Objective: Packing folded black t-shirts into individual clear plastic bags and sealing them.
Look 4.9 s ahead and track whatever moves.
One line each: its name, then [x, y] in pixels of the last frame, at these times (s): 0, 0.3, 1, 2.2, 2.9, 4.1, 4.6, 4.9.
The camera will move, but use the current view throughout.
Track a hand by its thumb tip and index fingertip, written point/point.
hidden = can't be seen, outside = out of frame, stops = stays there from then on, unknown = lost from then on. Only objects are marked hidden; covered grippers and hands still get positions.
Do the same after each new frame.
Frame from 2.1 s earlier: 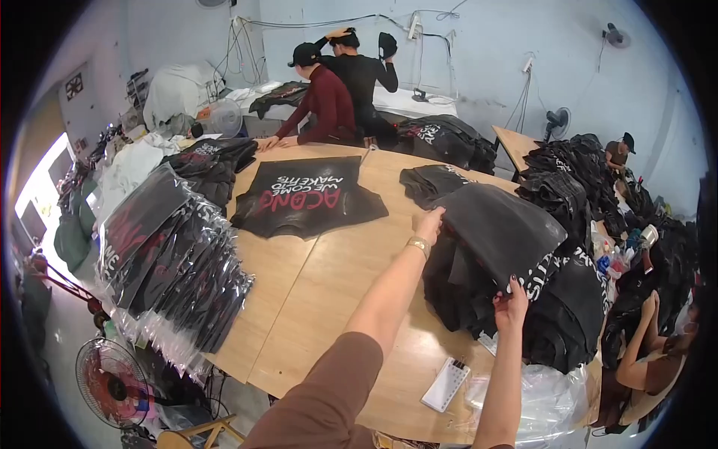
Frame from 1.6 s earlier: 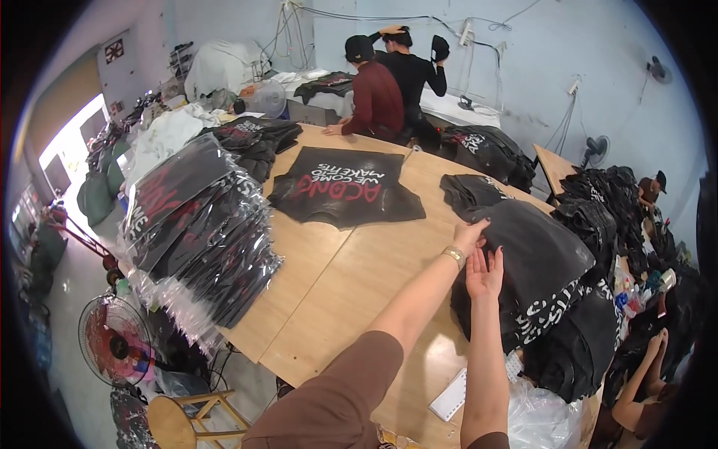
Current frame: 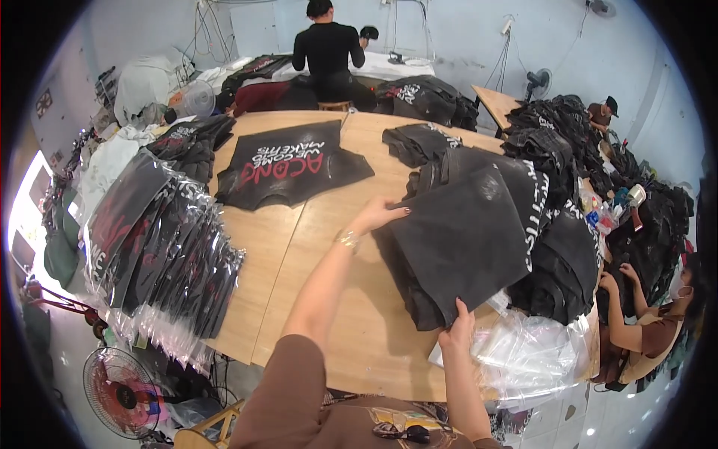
folded black t-shirt: [458, 245] [371, 296] [348, 302] [347, 284] [348, 307] stops
clear plastic bag: hidden hidden hidden hidden [531, 352] [580, 348] [497, 227] [371, 259]
left hand: [409, 213]/[401, 213] [319, 298]/[314, 301] [327, 351]/[326, 345] [335, 310]/[332, 302] [353, 340]/[359, 312] unknown
right hand: [459, 299]/[462, 292] [409, 324]/[412, 317] [374, 357]/[372, 347] [358, 314]/[364, 295] [541, 391]/[545, 389] [626, 307]/[628, 306] [531, 238]/[531, 230] [468, 237]/[468, 231]

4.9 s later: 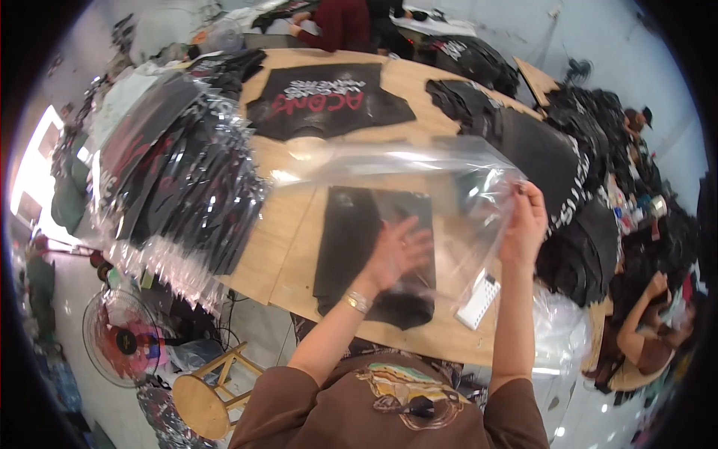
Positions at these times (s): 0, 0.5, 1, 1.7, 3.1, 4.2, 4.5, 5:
clear plastic bag: [415, 202] [401, 251] [399, 256] [387, 237] [361, 229] [367, 238] [361, 239] [369, 210]
clear plastic bag: hidden hidden [549, 281] [530, 285] stops
left hand: [388, 222]/[415, 223] [362, 255]/[359, 264] [335, 255]/[336, 264] [336, 254]/[341, 264] [327, 273]/[303, 246] [338, 263]/[326, 255] [303, 250]/[312, 248] [389, 274]/[379, 234]
right hand: [517, 192]/[518, 186] [444, 260]/[460, 247] [560, 252]/[560, 251] [517, 247]/[520, 240] [418, 257]/[424, 252] [410, 257]/[408, 257] [408, 255]/[408, 260] [426, 230]/[429, 246]

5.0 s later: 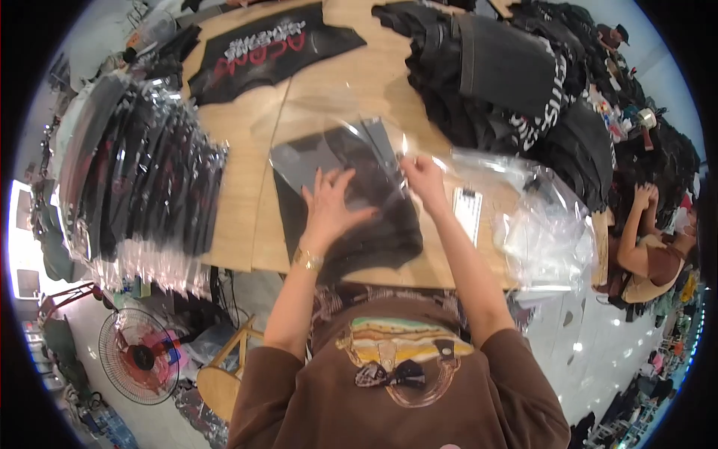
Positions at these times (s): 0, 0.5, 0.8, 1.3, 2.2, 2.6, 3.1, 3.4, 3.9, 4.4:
clear plastic bag: [337, 152] [335, 178] [332, 168] [324, 173] [325, 198] [308, 195] [338, 190] [335, 188] [323, 155] [343, 108]
left hand: [371, 215]/[352, 174] [333, 241]/[319, 211] [377, 228]/[352, 204] [333, 228]/[316, 207] [369, 229]/[367, 218] [350, 203]/[349, 191] [307, 251]/[307, 239] [305, 235]/[309, 231] [285, 210]/[283, 198] [321, 129]/[314, 107]
right hand: [402, 161]/[409, 178] [401, 187]/[409, 193] [395, 180]/[405, 189] [388, 183]/[400, 194] [384, 199]/[397, 203] [376, 201]/[379, 178] [412, 216]/[411, 199] [404, 207]/[403, 190] [396, 187]/[399, 195] [400, 125]/[405, 127]

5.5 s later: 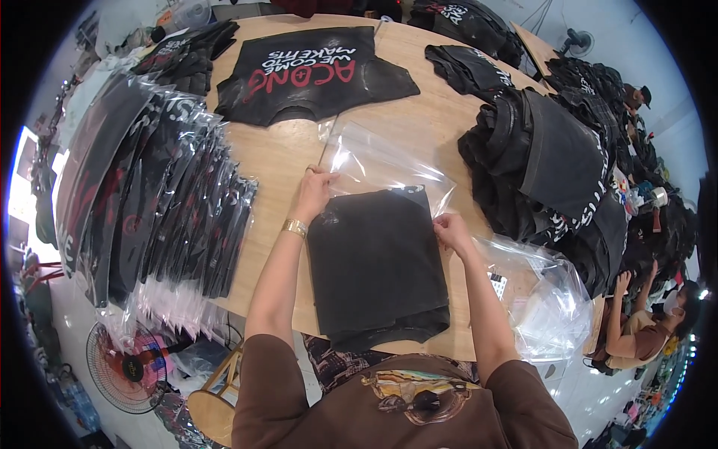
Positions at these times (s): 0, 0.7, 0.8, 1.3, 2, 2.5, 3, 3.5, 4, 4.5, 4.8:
clear plastic bag: [387, 174] [374, 153] [373, 155] [371, 153] [387, 183] [381, 152] [366, 151] [377, 155] [380, 150] [368, 162] [371, 146]
left hand: [323, 182]/[334, 173] [310, 194]/[316, 182] [309, 194]/[314, 181] [304, 202]/[313, 185] [314, 198]/[309, 185] [316, 189]/[311, 200] [319, 210]/[311, 221] [319, 210]/[312, 223] [316, 205]/[310, 218] [338, 209]/[311, 187] [339, 161]/[324, 144]
right hand: [435, 226]/[433, 227] [327, 213]/[329, 207] [330, 212]/[332, 206] [338, 199]/[339, 189] [393, 207]/[400, 194] [347, 113]/[354, 120] [323, 146]/[335, 130] [332, 175]/[338, 163] [371, 138]/[391, 117] [351, 158]/[346, 131] [439, 223]/[442, 206]

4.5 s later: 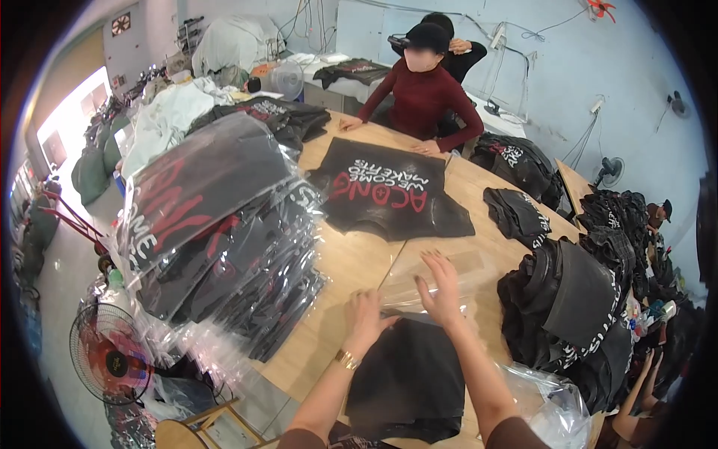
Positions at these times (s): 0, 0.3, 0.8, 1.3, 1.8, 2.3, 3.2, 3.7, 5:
folded black t-shirt: [406, 379] [406, 379] [406, 379] [406, 379] [406, 379] [406, 379] [406, 379] [406, 379] [415, 391]
clear plastic bag: [432, 286] [433, 273] [428, 267] [429, 280] [430, 292] [430, 309] [428, 314] [424, 314] [426, 347]
left hand: [393, 318]/[376, 293] [402, 278]/[394, 259] [341, 294]/[334, 292] [368, 315]/[363, 318] [369, 315]/[361, 317] [356, 338]/[352, 343] [426, 356]/[430, 328] [365, 343]/[360, 340] [351, 388]/[348, 389]
right hand: [421, 280]/[425, 258] [472, 346]/[478, 333] [466, 321]/[463, 325] [469, 335]/[468, 340] [470, 343]/[468, 347] [474, 361]/[474, 363] [470, 366]/[471, 369] [469, 370]/[467, 373] [468, 407]/[469, 409]

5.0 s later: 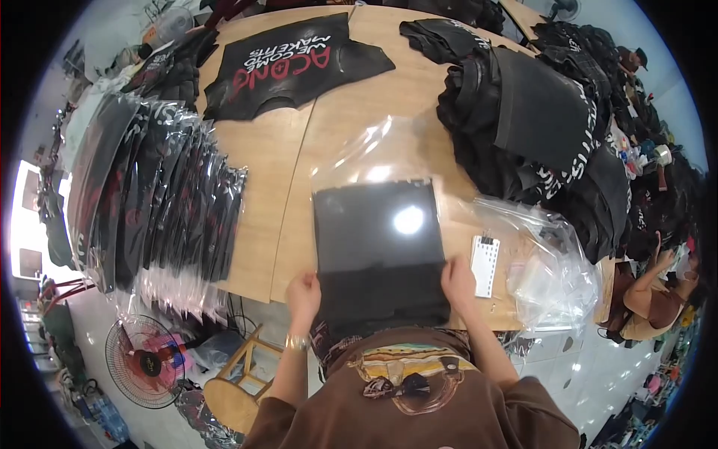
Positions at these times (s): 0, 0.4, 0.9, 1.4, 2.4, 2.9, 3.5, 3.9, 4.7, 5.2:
folded black t-shirt: [379, 256] [379, 208] [374, 154] [379, 184] [376, 190] [376, 190] [376, 190] [376, 190] [372, 193] [372, 196]
clear plastic bag: [376, 202] [377, 181] [374, 156] [381, 195] [378, 199] [376, 201] [375, 199] stops
left hand: [316, 273]/[315, 275] [311, 242]/[309, 243] [311, 224]/[311, 225] [317, 262]/[318, 260] [323, 272]/[324, 281] [320, 270]/[322, 277] [296, 266]/[295, 261] [308, 269]/[311, 267] [306, 256]/[307, 261] [302, 266]/[305, 263]
right hand: [449, 261]/[451, 263] [445, 233]/[448, 233] [444, 208]/[443, 213] [456, 250]/[459, 249] [332, 278]/[334, 273] [369, 286]/[369, 282] [606, 286]/[617, 281] [450, 263]/[447, 258] [449, 248]/[446, 250] [450, 256]/[445, 255]

